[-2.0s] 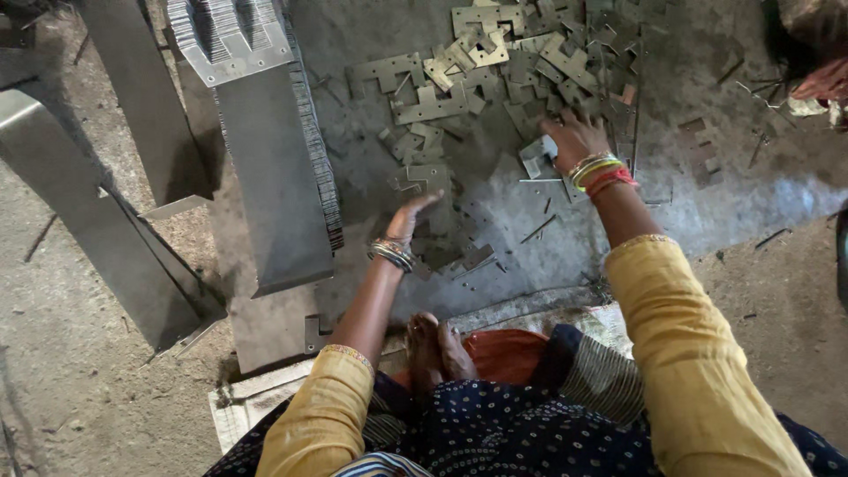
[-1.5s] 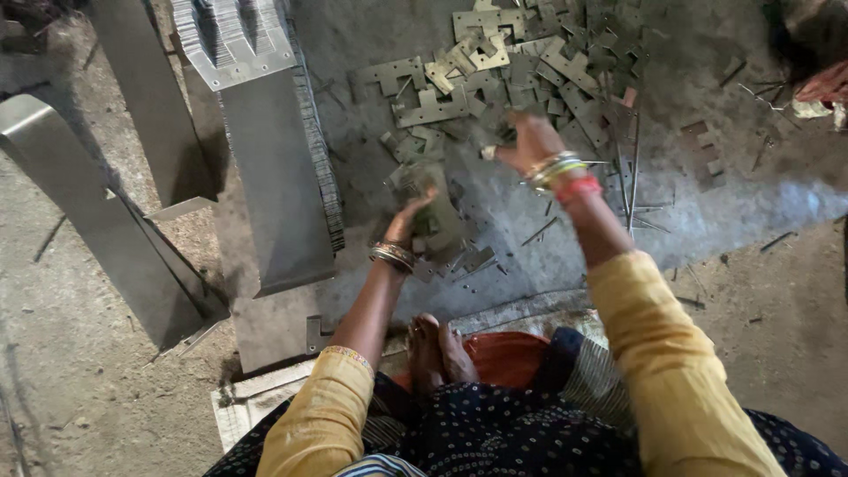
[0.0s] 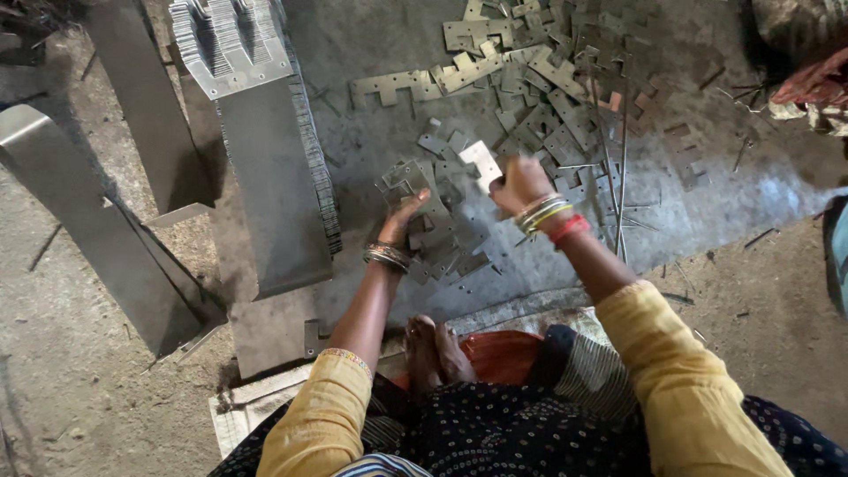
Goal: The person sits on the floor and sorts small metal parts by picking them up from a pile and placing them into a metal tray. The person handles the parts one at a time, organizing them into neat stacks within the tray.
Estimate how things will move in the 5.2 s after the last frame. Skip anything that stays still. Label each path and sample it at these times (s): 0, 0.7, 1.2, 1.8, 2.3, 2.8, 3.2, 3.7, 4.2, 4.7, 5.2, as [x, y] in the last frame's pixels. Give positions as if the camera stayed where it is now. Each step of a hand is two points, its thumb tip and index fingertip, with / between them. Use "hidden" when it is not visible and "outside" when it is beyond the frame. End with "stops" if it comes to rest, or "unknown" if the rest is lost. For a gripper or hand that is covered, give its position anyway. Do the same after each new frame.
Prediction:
stack of E-shaped metal plates: [421, 201] [425, 197] [421, 205] [421, 204] [423, 205] [414, 207] [414, 208] [413, 209] [397, 204] [369, 156] [310, 252]
left hand: [419, 197]/[425, 195] [418, 201]/[427, 197] [397, 187]/[413, 193] [419, 200]/[431, 196] [418, 196]/[422, 194] [408, 192]/[421, 193] [397, 194]/[423, 191] [410, 200]/[418, 208] [383, 187]/[392, 179] [381, 159]/[405, 162] [297, 253]/[301, 225]
right hand: [492, 186]/[500, 181] [541, 125]/[561, 124] [467, 188]/[477, 171] [523, 183]/[524, 165] [512, 164]/[515, 159] [528, 167]/[509, 155] [487, 173]/[482, 153] [491, 158]/[498, 147] [461, 200]/[471, 171] [452, 190]/[451, 171] [331, 238]/[339, 169]

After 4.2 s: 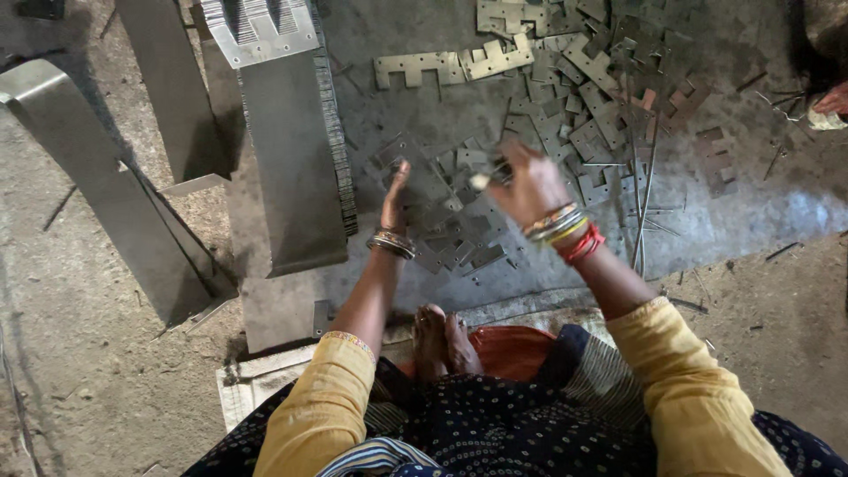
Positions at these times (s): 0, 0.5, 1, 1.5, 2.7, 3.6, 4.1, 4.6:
stack of E-shaped metal plates: [416, 186] [398, 124] [341, 201] [295, 188] [288, 116] [273, 77] [295, 124] [295, 124]
left hand: [402, 168]/[411, 161] [403, 138]/[427, 143] [314, 227]/[319, 199] [262, 158]/[254, 161] [292, 156]/[270, 87] [298, 128]/[267, 67] [363, 290]/[365, 282] [357, 286]/[361, 262]
right hand: [482, 185]/[494, 157] [474, 175]/[474, 156] [348, 214]/[361, 146] [333, 209]/[340, 148] [334, 260]/[310, 244] [343, 256]/[321, 240] [419, 222]/[423, 183] [485, 231]/[480, 202]

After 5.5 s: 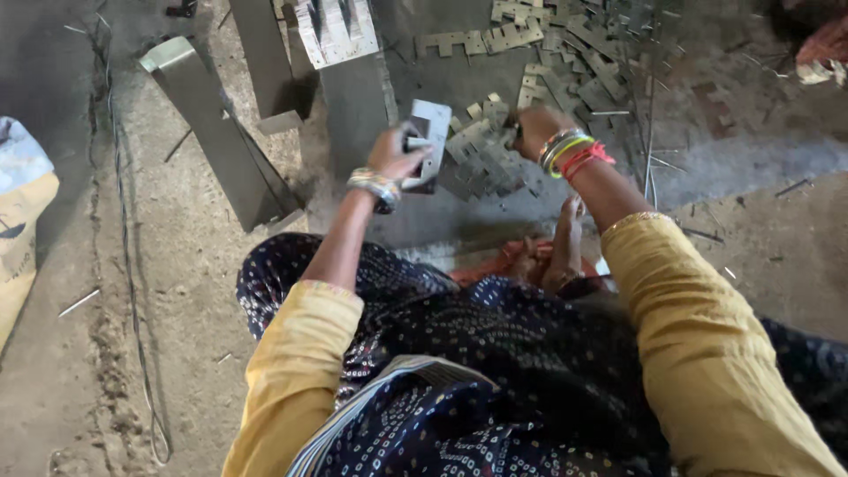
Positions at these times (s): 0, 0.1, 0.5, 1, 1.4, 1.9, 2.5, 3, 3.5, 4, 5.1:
bunch of E-shaped metal plates: [425, 146] [407, 133] [444, 134] [447, 192] [450, 190] [459, 149] [463, 172] [462, 180] [471, 168] [472, 161] [467, 178]
left hand: [428, 152]/[414, 142] [413, 128]/[387, 113] [452, 144]/[439, 133] [448, 195]/[438, 177] [453, 177]/[447, 167] [469, 155]/[451, 135] [467, 169]/[449, 142] [464, 164]/[465, 151] [474, 156]/[476, 158] [459, 136]/[481, 154] [468, 148]/[475, 157]
right hand: [513, 143]/[509, 123] [508, 150]/[504, 133] [501, 141]/[490, 122] [511, 146]/[497, 123] [521, 127]/[525, 109] [485, 193]/[488, 167] [535, 129]/[551, 122] [514, 143]/[521, 122] [524, 157]/[533, 141] [531, 147]/[538, 126] [525, 155]/[531, 140]

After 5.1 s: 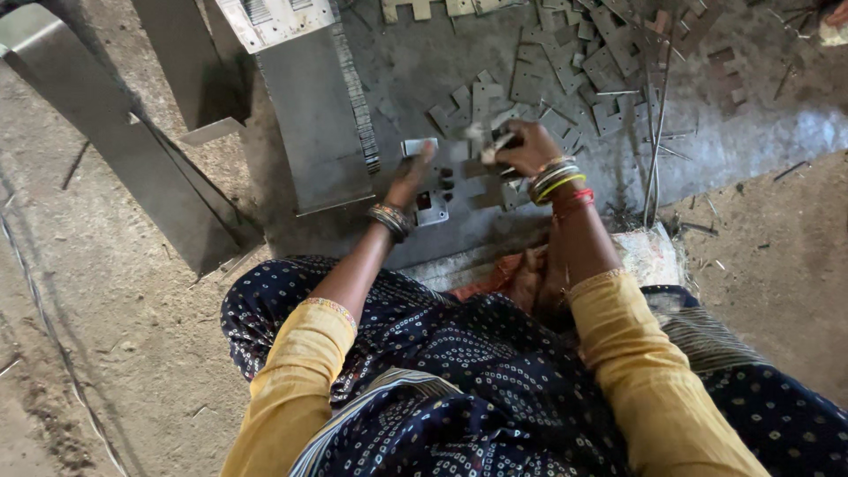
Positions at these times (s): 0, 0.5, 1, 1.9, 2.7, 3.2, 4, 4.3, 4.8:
left hand: [426, 151]/[434, 153] [419, 145]/[431, 138] [395, 142]/[438, 162] [386, 144]/[433, 157] [418, 159]/[426, 183] [430, 169]/[429, 166] [416, 161]/[430, 163] [418, 161]/[433, 168] [429, 163]/[443, 169]
right hand: [492, 156]/[497, 135] [499, 169]/[514, 157] [498, 147]/[525, 128] [482, 129]/[493, 119] [486, 135]/[478, 115] [522, 85]/[541, 77] [589, 88]/[622, 58] [614, 51]/[650, 13] [606, 84]/[634, 58]

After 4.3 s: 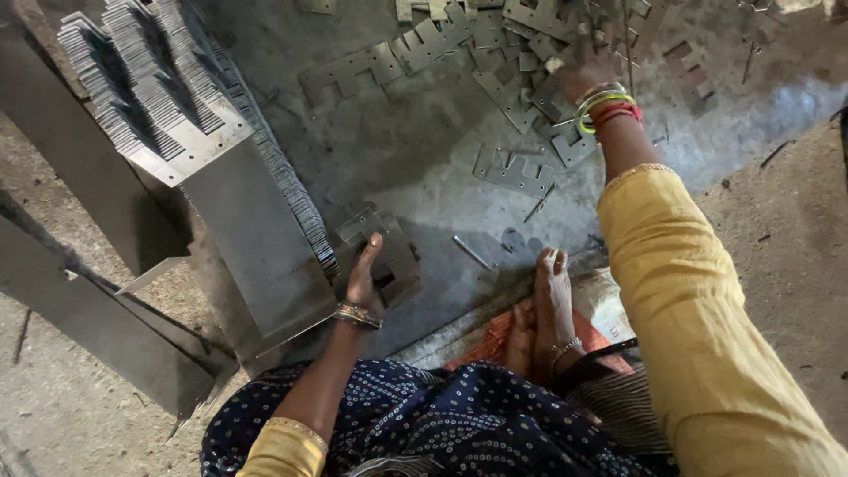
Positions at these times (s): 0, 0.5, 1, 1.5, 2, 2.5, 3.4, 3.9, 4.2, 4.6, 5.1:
bunch of E-shaped metal plates: [382, 260] [394, 259] [410, 253] [412, 248] [412, 249] [408, 247] [415, 255] [422, 256] [414, 256] [422, 253] [414, 242]
left hand: [376, 238]/[395, 238] [386, 239]/[405, 238] [401, 241]/[415, 227] [423, 245]/[416, 233] [424, 244]/[423, 235] [420, 243]/[419, 231] [427, 245]/[431, 236] [431, 247]/[434, 233] [387, 228]/[422, 226] [404, 232]/[439, 242] [404, 234]/[423, 224]
right hand: [553, 76]/[579, 33] [551, 112]/[574, 80] [495, 186]/[497, 156] [463, 223]/[455, 203] [460, 201]/[464, 187] [446, 242]/[463, 217] [440, 222]/[436, 215] [468, 203]/[467, 197] [454, 220]/[447, 202] [485, 137]/[507, 128] [506, 168]/[513, 154]

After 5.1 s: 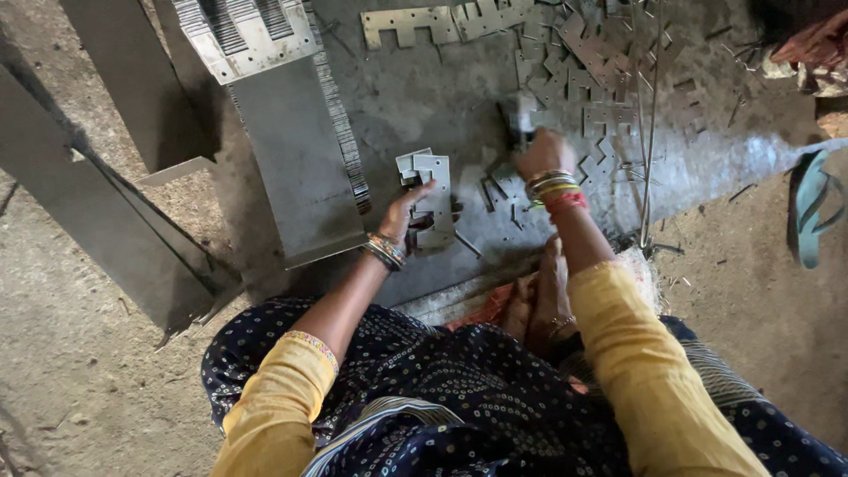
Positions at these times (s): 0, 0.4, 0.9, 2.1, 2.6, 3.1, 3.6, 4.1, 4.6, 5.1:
bunch of E-shaped metal plates: [427, 200] [426, 192] [430, 201] [427, 199] [425, 201] [431, 204] [427, 196] [433, 198] [431, 191] [335, 148]
E-shaped metal plate: hidden [515, 114] [515, 114] [434, 202] hidden hidden hidden hidden hidden hidden
E-shaped metal plate: hidden hidden [609, 121] [609, 121] [609, 121] [609, 121] [609, 121] [541, 171] [486, 172] hidden
left hand: [422, 188]/[438, 185] [397, 171]/[416, 163] [415, 192]/[430, 193] [416, 188]/[437, 177] [427, 195]/[435, 190] [428, 199]/[437, 196] [425, 195]/[435, 194] [434, 199]/[441, 196] [431, 194]/[437, 183] [318, 187]/[304, 159]
right hand: [525, 150]/[534, 139] [514, 172]/[511, 166] [497, 170]/[512, 163] [518, 175]/[505, 155] [516, 167]/[511, 148] [586, 170]/[615, 171] [515, 201]/[506, 188] [546, 172]/[559, 162] [522, 161]/[516, 143] [396, 186]/[402, 120]

